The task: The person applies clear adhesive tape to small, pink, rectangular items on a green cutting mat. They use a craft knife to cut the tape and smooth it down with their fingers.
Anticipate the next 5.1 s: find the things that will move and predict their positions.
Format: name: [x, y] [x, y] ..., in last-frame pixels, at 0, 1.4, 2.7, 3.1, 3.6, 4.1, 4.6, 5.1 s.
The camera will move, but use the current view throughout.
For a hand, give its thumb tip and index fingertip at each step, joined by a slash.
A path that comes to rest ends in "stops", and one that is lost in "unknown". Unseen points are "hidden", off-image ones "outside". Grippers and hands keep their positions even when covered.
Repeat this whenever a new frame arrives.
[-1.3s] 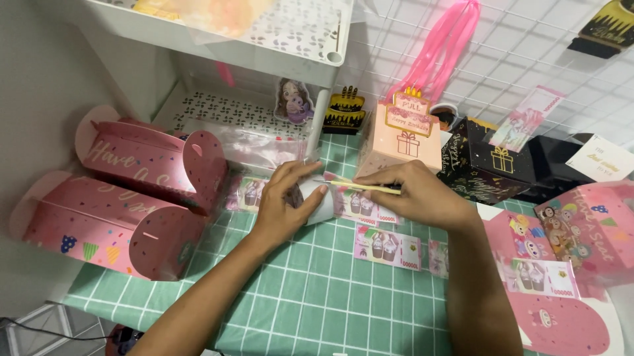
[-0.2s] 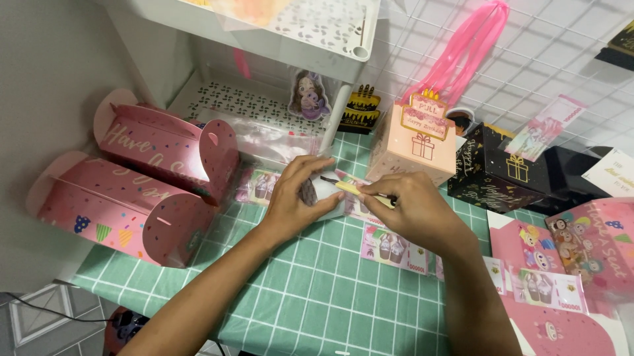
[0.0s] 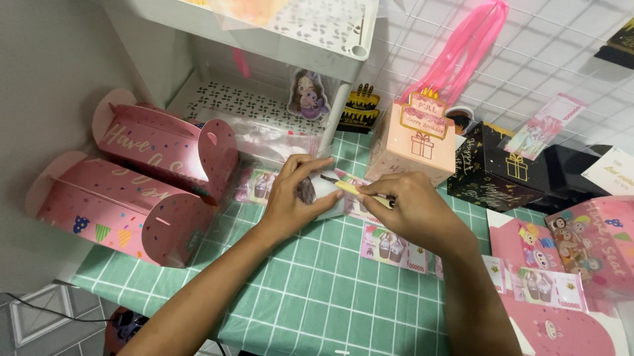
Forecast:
yellow and black craft knife: [359, 191] [369, 196] [448, 223] [436, 212] [440, 214] [399, 203] [349, 198] [326, 209]
left hand: [339, 196]/[332, 161] [340, 198]/[330, 159] [344, 200]/[308, 168] [345, 203]/[323, 175] [343, 205]/[325, 176] [349, 209]/[327, 177] stops
right hand: [361, 197]/[355, 199] [362, 199]/[364, 200] [363, 184]/[360, 180] [450, 218]/[449, 216] [452, 222]/[445, 217] [417, 212]/[408, 197] [360, 205]/[352, 194] [341, 214]/[332, 201]

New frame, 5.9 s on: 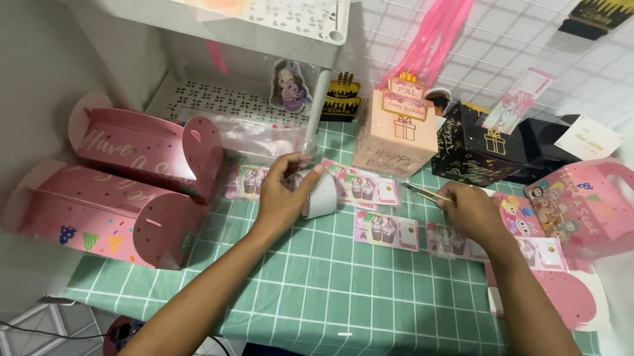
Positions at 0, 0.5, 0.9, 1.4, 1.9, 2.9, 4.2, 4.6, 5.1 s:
roll of clear tape: [316, 193] [318, 194] [318, 197] [319, 197] [317, 196] [350, 194] [349, 225] [353, 220] [362, 214]
yellow and black craft knife: [434, 196] [422, 190] [443, 201] stops
left hand: [325, 169]/[311, 160] [316, 167]/[316, 164] [307, 164]/[311, 165] [313, 169]/[314, 168] [325, 185]/[318, 170] [327, 168]/[292, 137] [316, 150]/[316, 158] [331, 168]/[322, 171] [309, 160]/[306, 161]
right hand: [443, 205]/[437, 200] [423, 191]/[419, 187] [341, 149]/[338, 152] [327, 162]/[323, 162] [326, 181]/[333, 149] [357, 198]/[360, 164] [349, 237]/[342, 207] [354, 236]/[347, 222] [367, 231]/[360, 218]

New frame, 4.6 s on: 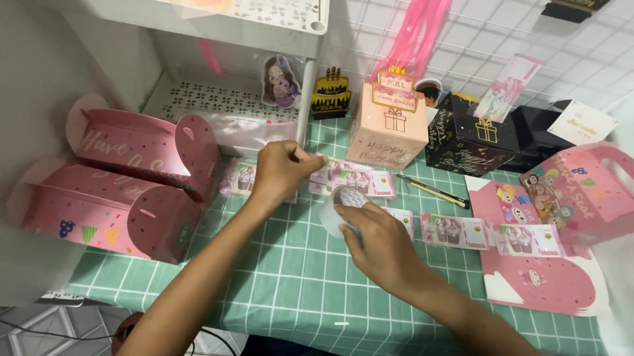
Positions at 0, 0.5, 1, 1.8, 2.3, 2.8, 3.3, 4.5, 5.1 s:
roll of clear tape: [344, 211] [351, 205] [353, 204] [353, 216] stops
left hand: [322, 161]/[313, 164] [300, 153]/[296, 155] [276, 126]/[280, 136] [283, 116]/[285, 120] [291, 132]/[293, 127] [281, 95]/[282, 94] [282, 77]/[288, 80] [286, 78]/[287, 87] [301, 79]/[295, 66]
right hand: [345, 226]/[337, 213] [357, 221]/[350, 209] [364, 217]/[351, 204] [356, 240]/[362, 205] [355, 240]/[361, 208] [354, 241]/[360, 208] [355, 243]/[361, 209] [353, 241]/[360, 210] [350, 241]/[356, 209]

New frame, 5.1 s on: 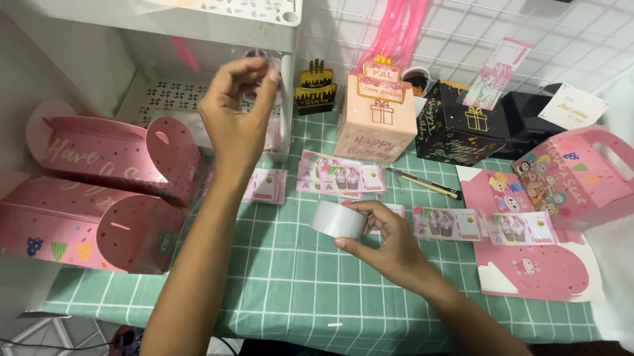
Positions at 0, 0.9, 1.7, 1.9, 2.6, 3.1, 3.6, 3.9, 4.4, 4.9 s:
roll of clear tape: [338, 221] [345, 211] [359, 185] [354, 187] [340, 188] stops
left hand: [276, 76]/[268, 62] [299, 104]/[290, 118] [353, 179]/[360, 158] [361, 219]/[356, 160] [349, 201]/[336, 164] [351, 204]/[344, 172] [348, 199]/[340, 173] [347, 198]/[340, 171] [351, 205]/[341, 172] [348, 193]/[340, 173]
right hand: [338, 244]/[343, 209] [348, 237]/[360, 201] [358, 198]/[367, 161] [374, 186]/[372, 162] [339, 170]/[336, 177] [337, 169]/[343, 181] [339, 167]/[350, 180] [338, 172]/[337, 172] [339, 178]/[338, 181] [338, 173]/[345, 182]

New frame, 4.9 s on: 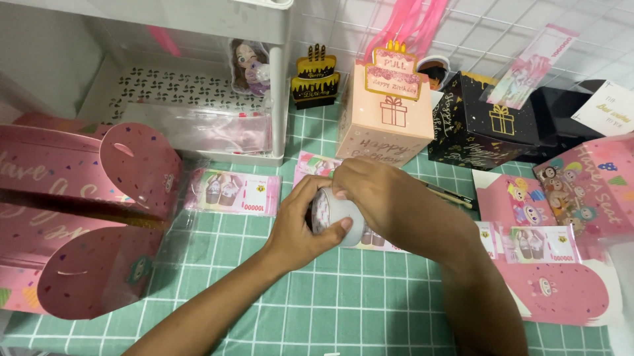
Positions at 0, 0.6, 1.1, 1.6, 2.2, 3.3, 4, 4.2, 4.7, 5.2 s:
roll of clear tape: [338, 217] [344, 217] [344, 215] [343, 216] [341, 231] [339, 229] [340, 232] [340, 232] [342, 236] [345, 237]
yellow and black craft knife: [444, 195] [444, 195] [444, 195] [444, 195] [444, 195] [444, 195] [444, 195] [444, 195] [427, 187] [444, 196]
left hand: [349, 219]/[340, 190] [358, 242]/[345, 191] [358, 230]/[349, 188] [358, 229]/[347, 189] [356, 233]/[355, 202] [354, 227]/[358, 191] [355, 231]/[358, 194] [355, 231]/[359, 194] [358, 239]/[360, 199] [361, 245]/[359, 198]
right hand: [338, 199]/[345, 210] [350, 201]/[354, 199] [359, 186]/[369, 197] [356, 185]/[355, 194] [349, 196]/[329, 172] [339, 194]/[329, 161] [353, 182]/[358, 150] [411, 155]/[428, 173] [428, 190]/[437, 183] [442, 206]/[445, 198]

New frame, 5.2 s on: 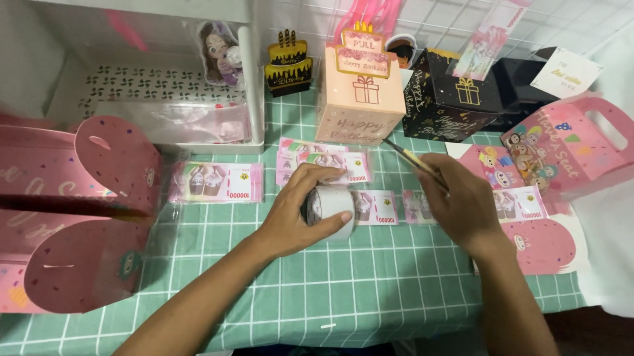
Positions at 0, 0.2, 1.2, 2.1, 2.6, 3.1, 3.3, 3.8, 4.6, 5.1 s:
roll of clear tape: [331, 211] [331, 211] [330, 213] [332, 214] [334, 216] [332, 216] [331, 218] [325, 215] [289, 171] [270, 162]
yellow and black craft knife: [420, 164] [392, 201] [362, 230] [414, 165] [407, 170] stops
left hand: [347, 216]/[341, 173] [347, 218]/[343, 173] [349, 225]/[348, 181] [349, 226]/[348, 181] [351, 225]/[350, 181] [350, 228]/[347, 184] [350, 232]/[343, 188] [346, 232]/[340, 188] [312, 178]/[264, 137] [280, 149]/[230, 127]
right hand: [420, 175]/[421, 168] [401, 218]/[392, 202] [362, 245]/[363, 227] [416, 168]/[416, 163] [372, 181]/[370, 172] [352, 193]/[353, 193] [348, 195]/[349, 197] [317, 202]/[319, 201] [352, 187]/[356, 153] [357, 193]/[358, 162]

